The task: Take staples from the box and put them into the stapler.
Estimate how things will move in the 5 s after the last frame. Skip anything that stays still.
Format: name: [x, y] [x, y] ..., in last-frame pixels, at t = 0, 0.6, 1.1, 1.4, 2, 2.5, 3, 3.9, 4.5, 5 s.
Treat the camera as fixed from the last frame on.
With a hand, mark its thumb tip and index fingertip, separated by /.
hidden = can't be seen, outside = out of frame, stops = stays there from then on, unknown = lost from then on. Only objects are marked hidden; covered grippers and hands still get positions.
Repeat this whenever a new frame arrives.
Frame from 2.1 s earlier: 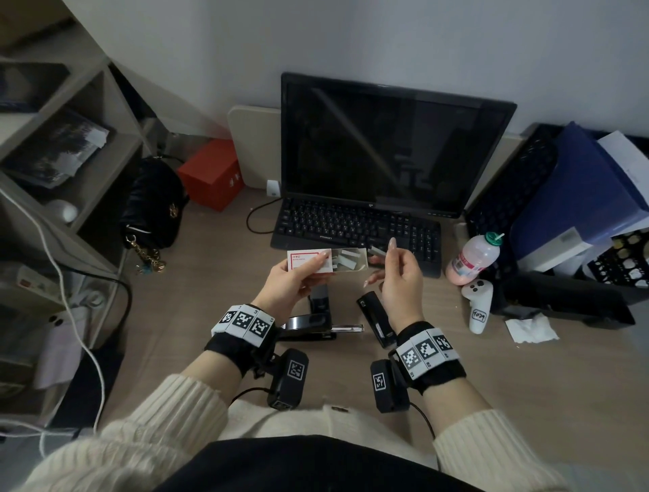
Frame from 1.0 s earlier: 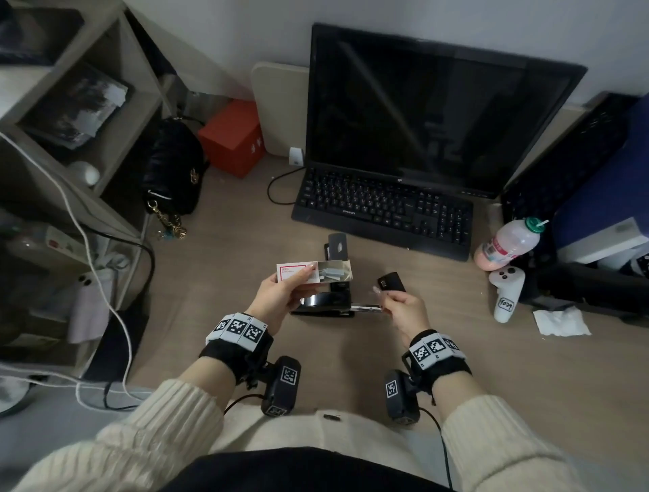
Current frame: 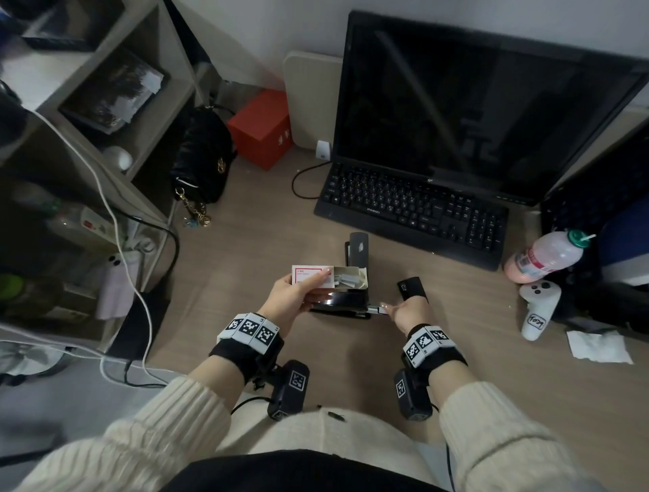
red and white staple box: [329, 277] [330, 274] [327, 275] [327, 276] [327, 275] [334, 273] [349, 273] [346, 275] [349, 269] [346, 259]
strip of staples: hidden hidden hidden hidden hidden hidden hidden [368, 287] [397, 263] [401, 293]
left hand: [326, 268]/[324, 271] [328, 265]/[327, 267] [325, 267]/[325, 268] [325, 268]/[325, 269] [326, 267]/[325, 268] [333, 265]/[332, 267] [348, 266]/[346, 268] [352, 270]/[351, 271] [349, 265]/[350, 265] [346, 253]/[346, 254]
right hand: [378, 300]/[390, 314] [380, 300]/[395, 298] [382, 303]/[399, 309] [380, 302]/[397, 311] [382, 295]/[382, 321] [386, 302]/[383, 320] [398, 257]/[392, 269] [369, 286]/[375, 288] [396, 264]/[400, 262] [402, 294]/[407, 290]

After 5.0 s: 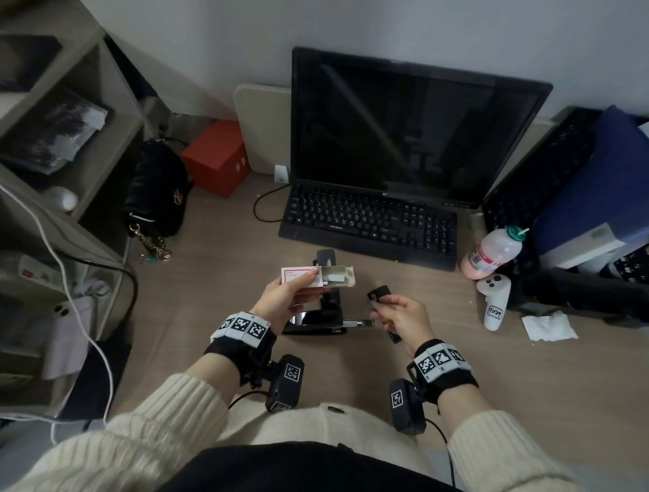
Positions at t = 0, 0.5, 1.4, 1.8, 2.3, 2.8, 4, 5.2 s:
red and white staple box: [316, 277] [317, 263] [315, 260] [310, 260] [312, 264] [314, 268] [329, 314] [394, 234]
strip of staples: [372, 303] [365, 322] [365, 323] [364, 322] [363, 322] [362, 323] hidden hidden
left hand: [315, 270]/[316, 271] [314, 270]/[314, 273] [314, 271]/[313, 273] [312, 271]/[311, 273] [312, 272]/[312, 274] [313, 271]/[314, 273] [327, 279]/[326, 281] [332, 260]/[342, 273]
right hand: [374, 304]/[378, 300] [365, 312]/[374, 313] [369, 313]/[375, 315] [365, 313]/[374, 314] [368, 313]/[370, 313] [371, 313]/[372, 312] [370, 272]/[359, 299] [388, 261]/[385, 269]

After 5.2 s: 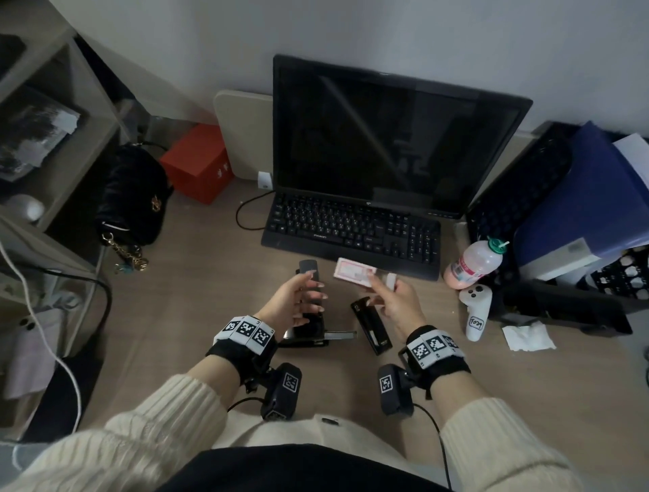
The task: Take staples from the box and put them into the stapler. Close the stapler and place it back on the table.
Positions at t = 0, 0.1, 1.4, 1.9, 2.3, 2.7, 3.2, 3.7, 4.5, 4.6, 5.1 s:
red and white staple box: [360, 273] [378, 264] [389, 301] [389, 370] [389, 370] [389, 370] [389, 370] [389, 370] [389, 370] [389, 370] hidden
black stapler with slide-out tray: [306, 335] [306, 335] [306, 335] [305, 339] [308, 335] [308, 329] [320, 309] [333, 284] [335, 279] [335, 278] [333, 266]
left hand: [313, 273]/[323, 287] [309, 274]/[319, 286] [292, 278]/[296, 280] [322, 334]/[308, 317] [298, 339]/[300, 322] [303, 341]/[299, 324] [331, 318]/[310, 311] [341, 291]/[328, 282] [345, 266]/[333, 276] [345, 259]/[333, 275] [345, 238]/[333, 258]
right hand: [370, 274]/[366, 281] [387, 272]/[383, 279] [397, 303]/[400, 319] [374, 315]/[372, 321] [374, 329]/[372, 336] [368, 327]/[367, 338] [370, 281]/[358, 285] [385, 254]/[385, 236] [371, 250]/[382, 228] [367, 251]/[379, 229] [371, 241]/[362, 232]

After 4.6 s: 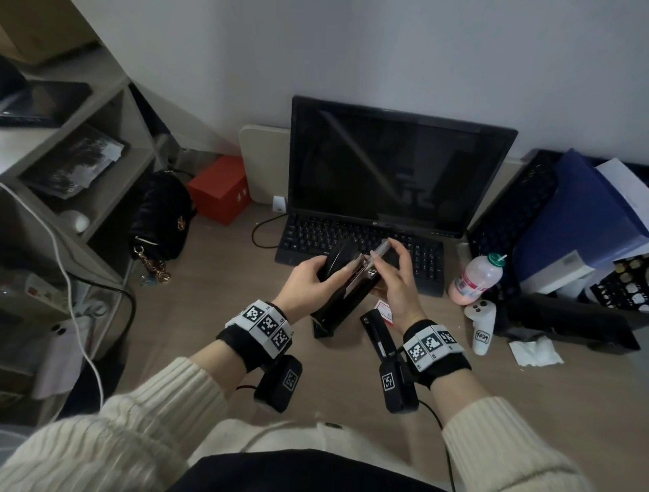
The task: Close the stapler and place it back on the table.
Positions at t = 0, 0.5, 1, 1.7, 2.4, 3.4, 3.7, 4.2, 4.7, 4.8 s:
black stapler with slide-out tray: [345, 282] [344, 270] [344, 272] [343, 273] [343, 272] [341, 266] [339, 266] [336, 268] stops
left hand: [354, 262]/[344, 278] [354, 241]/[344, 262] [358, 243]/[342, 265] [357, 245]/[342, 266] [361, 243]/[347, 263] [355, 236]/[339, 259] [351, 236]/[339, 259] [346, 240]/[337, 260] stops
right hand: [374, 257]/[384, 239] [378, 247]/[369, 240] [364, 249]/[366, 251] [367, 252]/[363, 261] [370, 249]/[367, 265] [374, 244]/[357, 243] [374, 245]/[357, 244] [367, 250]/[354, 250] [369, 260]/[356, 255] [368, 262]/[355, 257]

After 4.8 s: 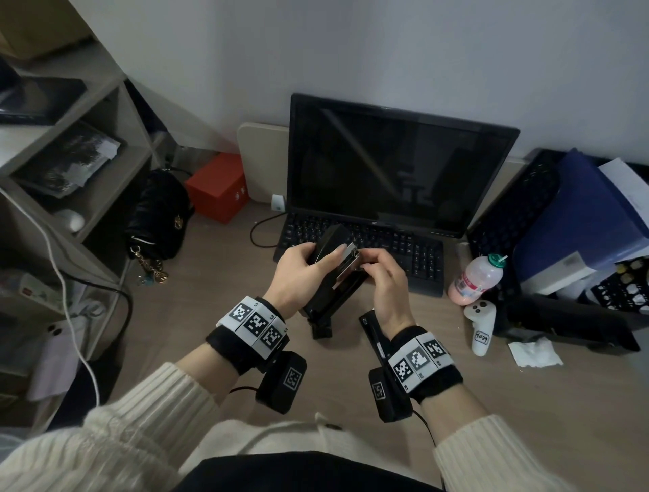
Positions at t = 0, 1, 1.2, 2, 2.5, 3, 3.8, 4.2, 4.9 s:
black stapler with slide-out tray: [336, 273] [347, 280] [351, 292] [354, 295] [355, 297] [355, 303] stops
flat black flip-top stapler: [374, 335] [374, 335] [374, 335] [376, 323] [376, 326] [388, 321] [345, 339] [342, 344] [331, 361]
left hand: [345, 245]/[337, 263] [355, 271]/[340, 278] [359, 282]/[344, 291] [366, 293]/[345, 297] [365, 290]/[347, 305] [360, 293]/[349, 302] [359, 317]/[355, 326] [337, 335]/[347, 323] [308, 353]/[317, 343]
right hand: [367, 263]/[354, 258] [393, 286]/[387, 277] [396, 306]/[392, 298] [370, 335]/[372, 317] [365, 334]/[372, 325] [380, 314]/[384, 317] [346, 336]/[351, 328] [359, 308]/[360, 333] [363, 341]/[369, 367]

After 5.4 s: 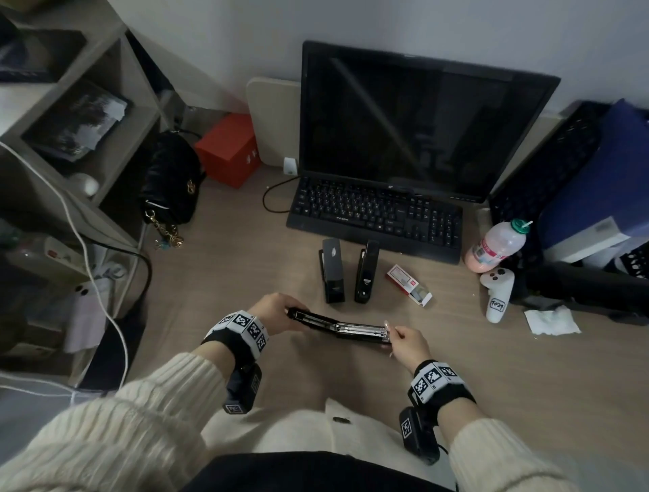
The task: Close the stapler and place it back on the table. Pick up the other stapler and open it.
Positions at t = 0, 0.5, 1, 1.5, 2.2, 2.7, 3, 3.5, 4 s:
left hand: [308, 326]/[310, 312] [309, 322]/[301, 314] [300, 323]/[293, 312] [300, 329]/[296, 316] [291, 325]/[292, 319] [297, 326]/[293, 315] [318, 294]/[296, 304] [315, 277]/[304, 297] [314, 278]/[310, 295]
right hand: [386, 321]/[385, 343] [390, 324]/[389, 341] [387, 326]/[384, 340] [388, 321]/[384, 340] [381, 321]/[384, 341] [382, 322]/[387, 341] [408, 303]/[409, 308] [412, 299]/[413, 293] [409, 301]/[410, 303]

